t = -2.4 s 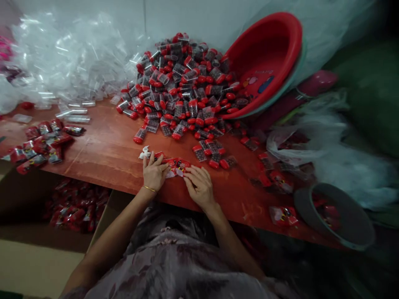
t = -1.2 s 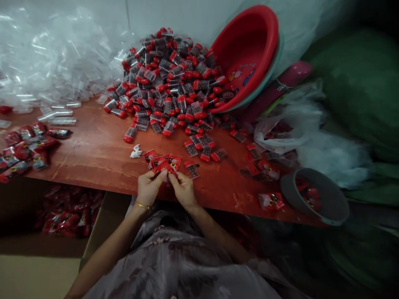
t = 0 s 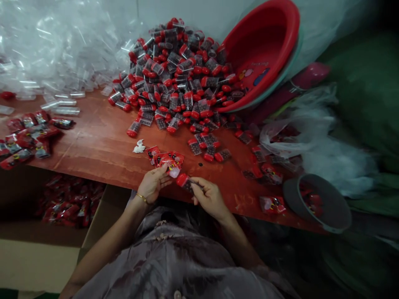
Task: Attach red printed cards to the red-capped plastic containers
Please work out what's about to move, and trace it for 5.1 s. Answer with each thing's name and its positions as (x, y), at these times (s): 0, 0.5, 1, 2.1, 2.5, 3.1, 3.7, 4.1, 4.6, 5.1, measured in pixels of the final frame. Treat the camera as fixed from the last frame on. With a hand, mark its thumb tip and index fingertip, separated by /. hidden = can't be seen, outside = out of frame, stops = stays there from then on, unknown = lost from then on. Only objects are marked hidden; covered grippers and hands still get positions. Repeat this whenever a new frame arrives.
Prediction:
red printed card sleeve: (171, 169) (175, 174) (176, 173) (178, 168) (172, 168) (166, 167) (168, 165) (161, 169) (132, 160) (76, 150)
red-capped plastic container: (185, 182) (187, 188) (187, 192) (185, 178) (177, 175) (173, 172) (174, 167) (167, 173) (135, 161) (79, 150)
left hand: (169, 164)/(169, 170) (174, 167)/(171, 175) (172, 167)/(172, 174) (181, 172)/(176, 171) (181, 169)/(180, 168) (172, 166)/(174, 168) (172, 167)/(177, 175) (167, 162)/(171, 165) (140, 153)/(146, 157) (166, 163)/(164, 155)
right hand: (192, 185)/(185, 182) (193, 187)/(186, 188) (193, 190)/(187, 193) (190, 178)/(183, 178) (183, 176)/(177, 177) (175, 175)/(172, 176) (174, 169)/(170, 172) (168, 177)/(165, 176) (157, 160)/(159, 159) (193, 172)/(193, 165)

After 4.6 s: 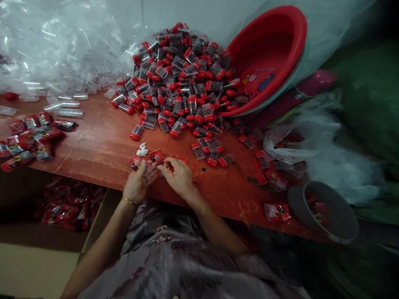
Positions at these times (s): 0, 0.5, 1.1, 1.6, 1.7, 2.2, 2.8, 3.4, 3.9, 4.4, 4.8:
red printed card sleeve: (135, 164) (80, 152) stops
red-capped plastic container: (138, 165) (82, 152) stops
red printed card sleeve: hidden hidden hidden (173, 162) (173, 162) (175, 162) (181, 167) (186, 169) (187, 174) (187, 173) (182, 168)
red-capped plastic container: hidden hidden hidden hidden hidden (207, 165) (212, 169) (209, 169) (203, 191) (198, 187) (194, 181)
left hand: (144, 158)/(149, 161) (169, 168)/(168, 159) (173, 156)/(173, 155) (146, 150)/(142, 146) (155, 151)/(150, 141) (171, 157)/(172, 153) (184, 170)/(181, 168) (184, 165)/(179, 169) (187, 169)/(184, 174) (190, 175)/(187, 173) (190, 174)/(187, 175)
right hand: (160, 165)/(163, 163) (196, 177)/(196, 170) (195, 176)/(196, 170) (195, 176)/(196, 170) (196, 176)/(196, 171) (198, 176)/(199, 169) (185, 171)/(181, 177) (208, 173)/(208, 166) (198, 195)/(197, 195) (195, 191)/(194, 193) (189, 183)/(189, 187)

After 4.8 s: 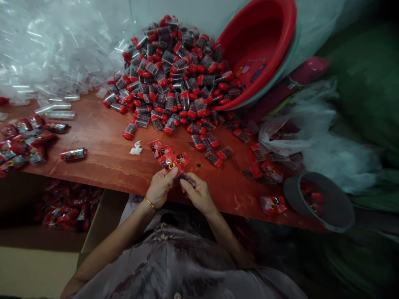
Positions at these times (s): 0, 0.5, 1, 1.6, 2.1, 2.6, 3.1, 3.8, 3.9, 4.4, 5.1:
red printed card sleeve: (172, 164) (174, 165) (170, 166) (169, 163) (170, 165) (176, 165) (168, 165) (94, 157) (71, 161) stops
red-capped plastic container: (185, 177) (182, 174) (177, 175) (174, 171) (177, 174) (183, 173) (176, 170) (97, 156) (74, 160) stops
red printed card sleeve: hidden hidden hidden hidden hidden hidden hidden (168, 158) (168, 158) (169, 159) (177, 156)
red-capped plastic container: (213, 159) (213, 159) (213, 159) (213, 159) (213, 159) (213, 159) (213, 159) (211, 154) (211, 156) (202, 162) (208, 163)
left hand: (181, 170)/(179, 171) (181, 172)/(181, 176) (180, 172)/(180, 178) (167, 167)/(174, 178) (174, 165)/(177, 166) (183, 171)/(183, 172) (176, 171)/(176, 177) (97, 156)/(110, 155) (92, 153)/(107, 151) (166, 155)/(168, 153) (176, 157)/(174, 152)
right hand: (181, 179)/(182, 184) (181, 178)/(178, 180) (181, 178)/(176, 182) (179, 175)/(175, 179) (176, 180)/(174, 175) (181, 177)/(177, 176) (177, 176)/(177, 178) (199, 160)/(203, 153) (201, 164)/(205, 156) (197, 168)/(199, 159) (182, 156)/(179, 163)

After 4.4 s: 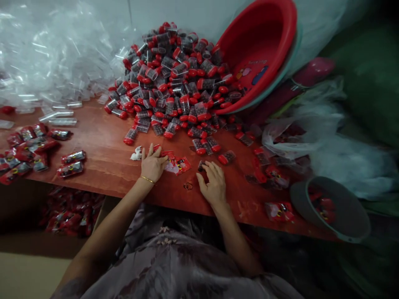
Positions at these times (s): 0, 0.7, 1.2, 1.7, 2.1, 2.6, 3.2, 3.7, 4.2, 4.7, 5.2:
red printed card sleeve: (170, 164) (177, 163) (180, 169) (180, 171) (181, 174) (182, 177) (181, 173) (177, 170) (173, 170) (168, 174) (71, 165)
red-capped plastic container: (204, 169) (209, 169) (209, 169) (212, 182) (217, 178) (195, 195) (192, 187) (187, 183) (180, 178) (174, 179) (78, 165)
left hand: (167, 161)/(169, 158) (177, 164)/(175, 159) (182, 169)/(178, 170) (178, 167)/(175, 170) (180, 169)/(177, 172) (182, 172)/(179, 177) (187, 178)/(182, 175) (185, 173)/(187, 177) (180, 174)/(182, 186) (180, 176)/(186, 178) (72, 164)/(85, 156)
right hand: (199, 174)/(201, 165) (182, 163)/(180, 170) (189, 167)/(186, 166) (220, 186)/(220, 177) (216, 181)/(218, 176) (202, 199)/(197, 202) (198, 190)/(191, 190) (189, 188)/(184, 189) (186, 185)/(180, 188) (177, 182)/(179, 190) (130, 150)/(126, 135)

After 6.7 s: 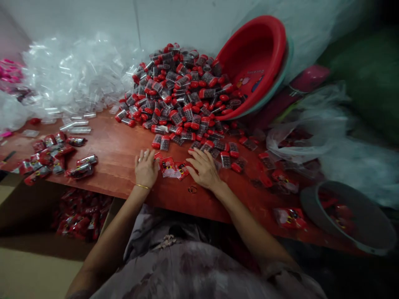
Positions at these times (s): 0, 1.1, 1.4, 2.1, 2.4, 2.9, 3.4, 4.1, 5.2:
red printed card sleeve: (170, 169) (175, 170) (176, 170) (183, 175) (180, 177) (177, 180) (180, 182) (177, 175) (175, 173)
red-capped plastic container: hidden (214, 169) (214, 169) (211, 171) (212, 172) (210, 185) (197, 197) (187, 186) (183, 182)
left hand: (157, 160)/(155, 152) (172, 168)/(173, 161) (180, 174)/(179, 173) (182, 170)/(181, 172) (179, 172)/(180, 176) (177, 170)/(176, 174) (182, 174)/(180, 179) (188, 176)/(186, 175) (182, 178)/(184, 180)
right hand: (187, 166)/(185, 161) (179, 169)/(175, 167) (182, 172)/(179, 180) (214, 176)/(212, 168) (212, 178)/(212, 166) (209, 192)/(210, 180) (196, 203)/(196, 190) (184, 193)/(186, 181) (184, 186)/(182, 188)

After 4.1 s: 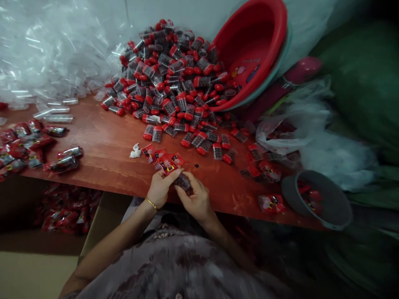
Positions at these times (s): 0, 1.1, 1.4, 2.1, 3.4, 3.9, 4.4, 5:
red printed card sleeve: (170, 167) (168, 166) (164, 166) (89, 141) stops
red-capped plastic container: (180, 179) (176, 174) (170, 172) (90, 143) stops
red printed card sleeve: hidden hidden hidden (168, 163) (169, 162) (175, 166) (176, 168) (171, 168)
red-capped plastic container: hidden hidden hidden (197, 169) (202, 168) (202, 168) (198, 169) (190, 184)
left hand: (181, 168)/(179, 167) (175, 170)/(177, 172) (173, 168)/(174, 169) (163, 161)/(164, 155) (174, 163)/(171, 151) (178, 166)/(175, 164) (173, 163)/(170, 166) (169, 163)/(166, 169)
right hand: (177, 185)/(178, 173) (177, 178)/(175, 180) (169, 174)/(173, 182) (192, 173)/(196, 162) (176, 164)/(172, 170) (181, 166)/(174, 170) (204, 172)/(199, 161) (209, 185)/(197, 170)

